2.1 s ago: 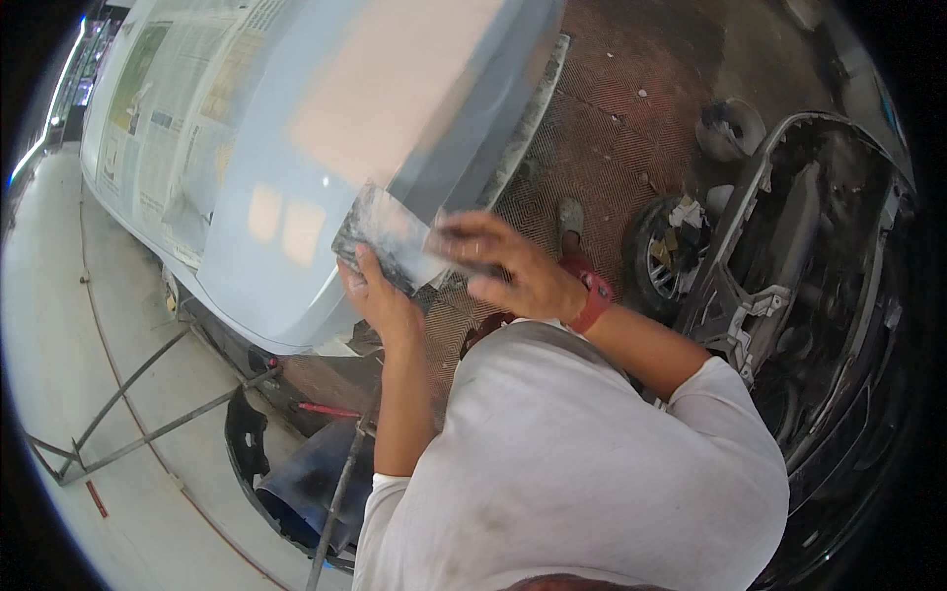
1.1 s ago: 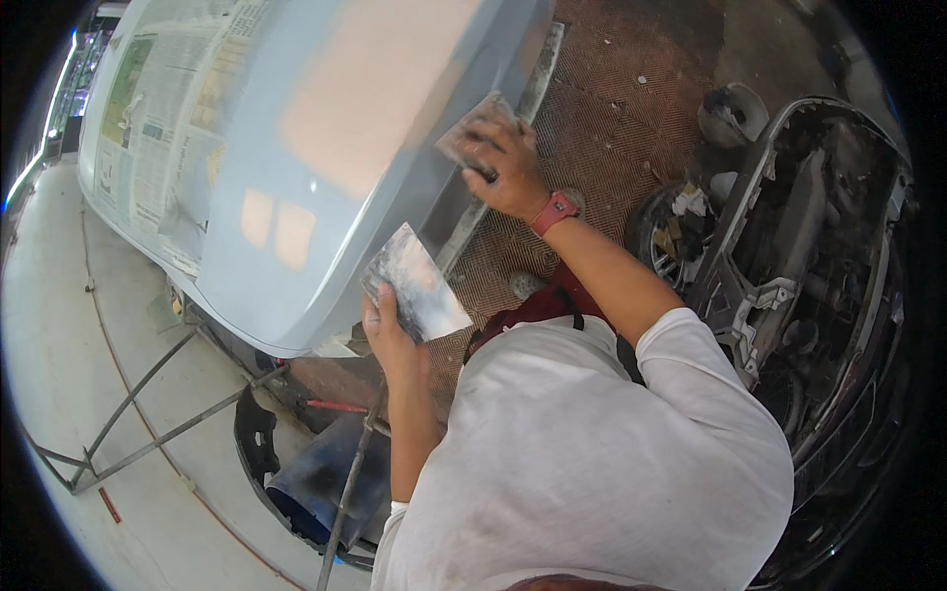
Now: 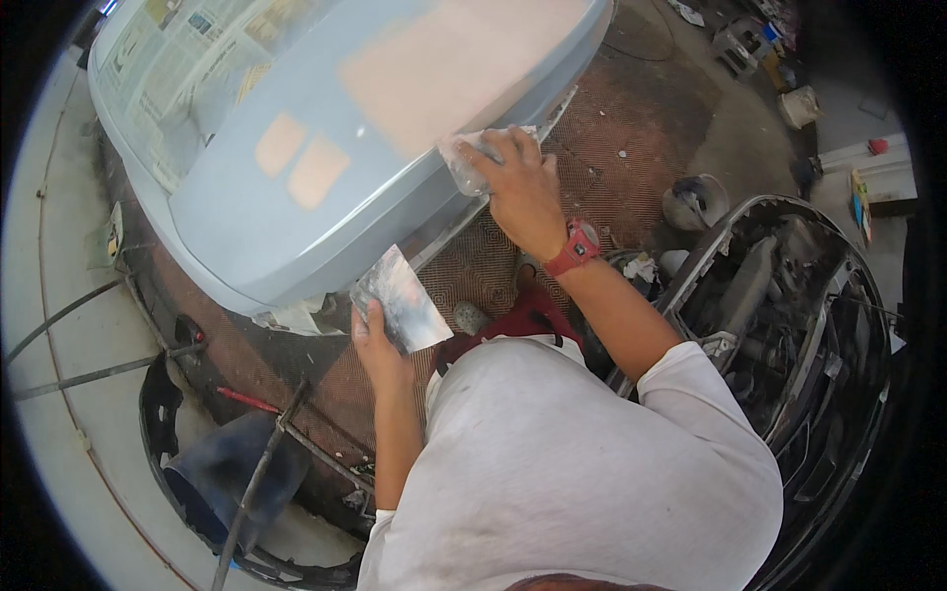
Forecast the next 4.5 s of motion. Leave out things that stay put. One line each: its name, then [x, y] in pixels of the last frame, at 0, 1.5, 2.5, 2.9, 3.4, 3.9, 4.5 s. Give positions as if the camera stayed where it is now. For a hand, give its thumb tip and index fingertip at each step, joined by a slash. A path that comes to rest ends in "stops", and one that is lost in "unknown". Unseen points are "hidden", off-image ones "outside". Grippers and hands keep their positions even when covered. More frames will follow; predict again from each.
metal filler spreader: [401, 301] [544, 161] [692, 79] [671, 8] [648, 10] [662, 21] [670, 15]
metal filler spreader: [476, 160] [632, 172] [740, 96] [714, 73] [697, 62] [697, 25] [697, 24]
left hand: [374, 300]/[368, 282] [529, 139]/[506, 137] [684, 54]/[682, 54] outside outside [654, 10]/[643, 11] outside/[650, 0]
right hand: [501, 181]/[467, 145] [630, 192]/[634, 164] [744, 93]/[735, 87] [722, 71]/[720, 69] [705, 59]/[700, 57] [703, 20]/[693, 18] [697, 14]/[683, 7]

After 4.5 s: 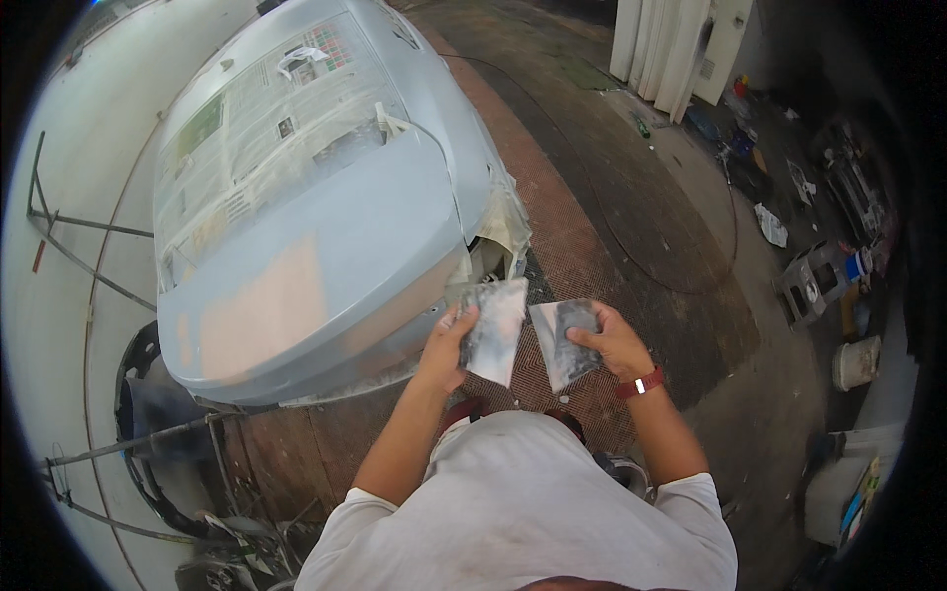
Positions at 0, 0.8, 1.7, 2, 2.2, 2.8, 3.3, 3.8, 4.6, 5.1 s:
metal filler spreader: [490, 331] [498, 299] [475, 375] [414, 403] [394, 416] [299, 450] [307, 446] [354, 431] [356, 426] [334, 417]
metal filler spreader: [565, 341] [552, 304] [536, 361] [530, 365] [520, 377] [401, 415] [401, 395] [464, 379] [529, 375] [506, 416]
left hand: [480, 310]/[488, 297] [476, 286]/[477, 272] [446, 357]/[452, 341] [389, 388]/[398, 375] [368, 403]/[380, 390] [282, 442]/[295, 434] [289, 442]/[300, 433] [335, 422]/[346, 415] [344, 414]/[354, 415] [328, 404]/[336, 407]
right hand: [572, 326]/[571, 302] [563, 332]/[544, 304] [538, 347]/[531, 321] [534, 363]/[538, 340] [520, 378]/[530, 353] [394, 418]/[410, 395] [397, 400]/[404, 378] [464, 385]/[466, 369] [531, 375]/[534, 363] [508, 414]/[514, 408]

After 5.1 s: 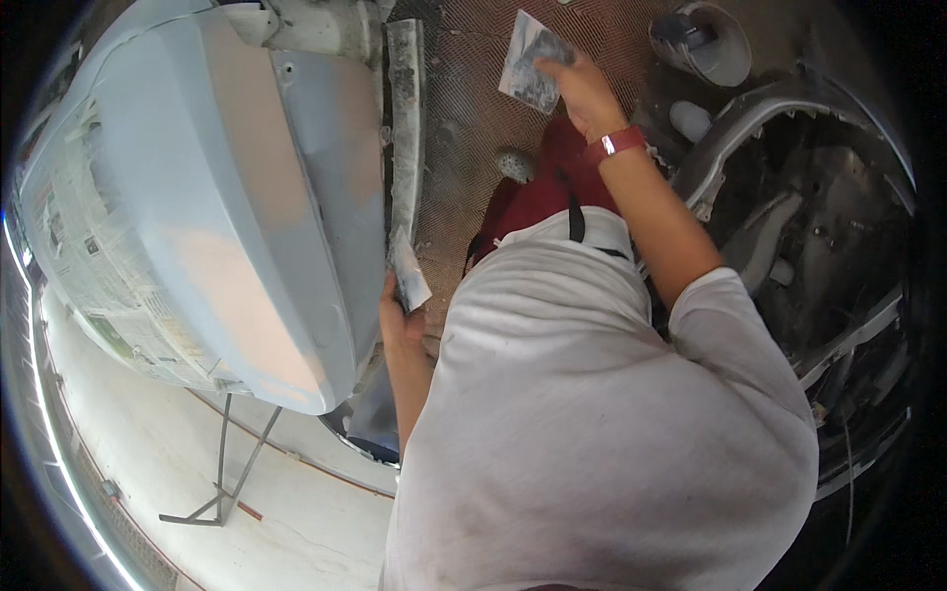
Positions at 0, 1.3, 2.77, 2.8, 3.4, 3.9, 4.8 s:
metal filler spreader: [408, 270] [477, 165] hidden hidden hidden hidden hidden
metal filler spreader: [534, 62] [647, 47] hidden hidden hidden hidden hidden
left hand: [388, 270]/[399, 260] [454, 147]/[465, 151] unknown
right hand: [534, 58]/[532, 46] [654, 38]/[652, 38] unknown

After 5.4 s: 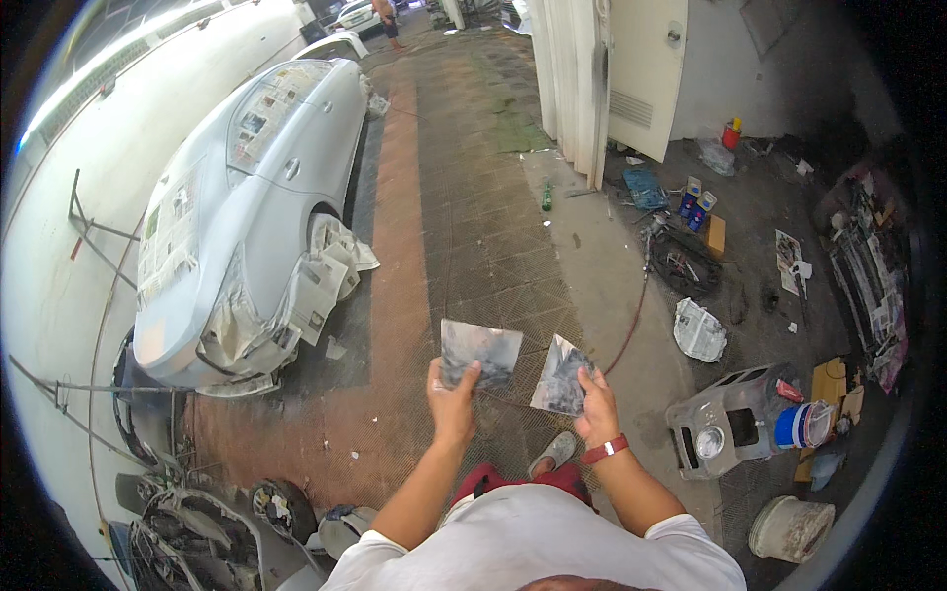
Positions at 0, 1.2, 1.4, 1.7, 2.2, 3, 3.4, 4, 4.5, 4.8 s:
metal filler spreader: [479, 355] [395, 540] [461, 504] [543, 506] [558, 513] [554, 492] [571, 516] [560, 510] [573, 506] [570, 488]
metal filler spreader: [562, 377] [428, 527] [509, 557] [598, 497] [601, 471] [595, 532] [616, 463] [615, 510] [602, 494] [600, 524]
left hand: [474, 365]/[464, 352] [405, 554]/[411, 519] [489, 535]/[463, 505] [552, 525]/[541, 507] [585, 528]/[577, 513] [568, 523]/[548, 489] [585, 525]/[570, 506] [572, 519]/[555, 494] [600, 512]/[601, 498] [578, 520]/[562, 489]
right hand: [576, 369]/[574, 360] [423, 528]/[425, 496] [510, 546]/[491, 516] [609, 482]/[591, 486] [607, 467]/[605, 446] [600, 530]/[576, 498] [625, 453]/[612, 461] [613, 500]/[591, 487] [610, 485]/[602, 463] [603, 519]/[588, 493]

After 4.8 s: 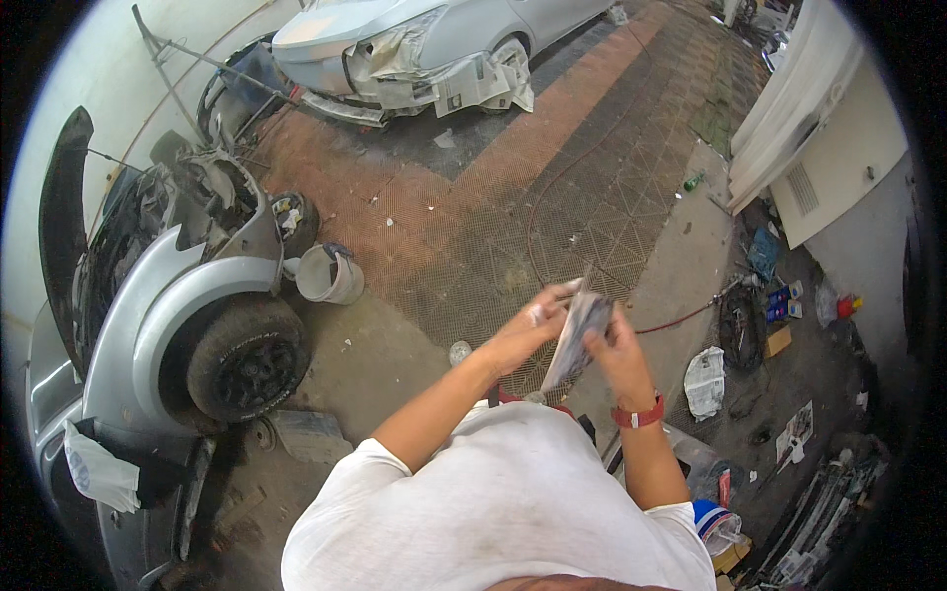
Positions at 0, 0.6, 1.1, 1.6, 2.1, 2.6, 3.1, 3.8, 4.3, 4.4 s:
metal filler spreader: [584, 281] [541, 285] [564, 298] [586, 308] [694, 317] [582, 332] [600, 286] [609, 296] [599, 302] [588, 302]
metal filler spreader: [577, 338] [604, 283] [634, 285] [648, 353] [724, 338] [645, 383] [617, 315] [642, 318] [676, 296] [646, 304]
left hand: [568, 310]/[573, 285] [559, 316]/[555, 302] [563, 318]/[560, 298] [583, 304]/[578, 287] [692, 349]/[713, 327] [568, 328]/[573, 327] [587, 308]/[584, 294] [613, 324]/[620, 302] [607, 335]/[605, 312] [608, 334]/[605, 310]
right hand: [589, 328]/[591, 302] [609, 290]/[620, 279] [643, 290]/[655, 282] [653, 350]/[650, 326] [733, 356]/[751, 331] [651, 383]/[657, 379] [641, 334]/[626, 321] [659, 311]/[663, 306] [674, 288]/[689, 276] [660, 295]/[677, 279]

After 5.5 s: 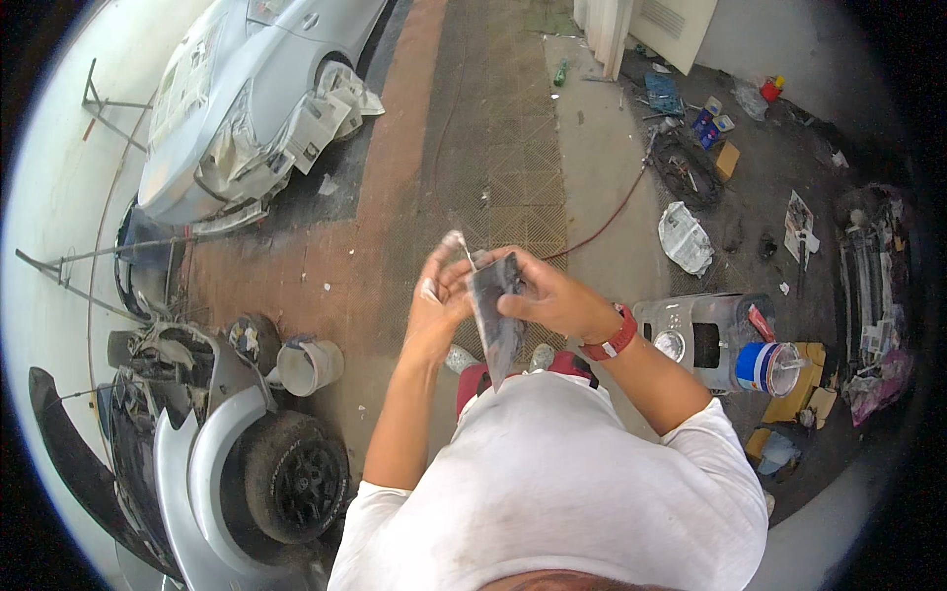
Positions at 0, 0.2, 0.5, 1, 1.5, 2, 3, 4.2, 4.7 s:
metal filler spreader: [469, 254] [458, 252] [471, 256] [465, 254] [458, 262] [455, 274] [463, 272] [472, 294] [499, 265]
metal filler spreader: [496, 315] [524, 259] [556, 199] [542, 211] [512, 243] [488, 253] [534, 222] [549, 284] [539, 252]
left hand: [480, 282]/[466, 243] [464, 276]/[460, 254] [479, 278]/[475, 264] [481, 275]/[476, 267] [490, 278]/[486, 265] [500, 304]/[496, 286] [480, 289]/[474, 275] [466, 291]/[462, 280] [508, 290]/[502, 277]
right hand: [505, 288]/[492, 258] [539, 245]/[517, 246] [557, 190]/[558, 182] [535, 207]/[541, 196] [511, 225]/[521, 211] [489, 248]/[503, 221] [530, 217]/[535, 201] [548, 277]/[542, 259] [567, 272]/[557, 243]

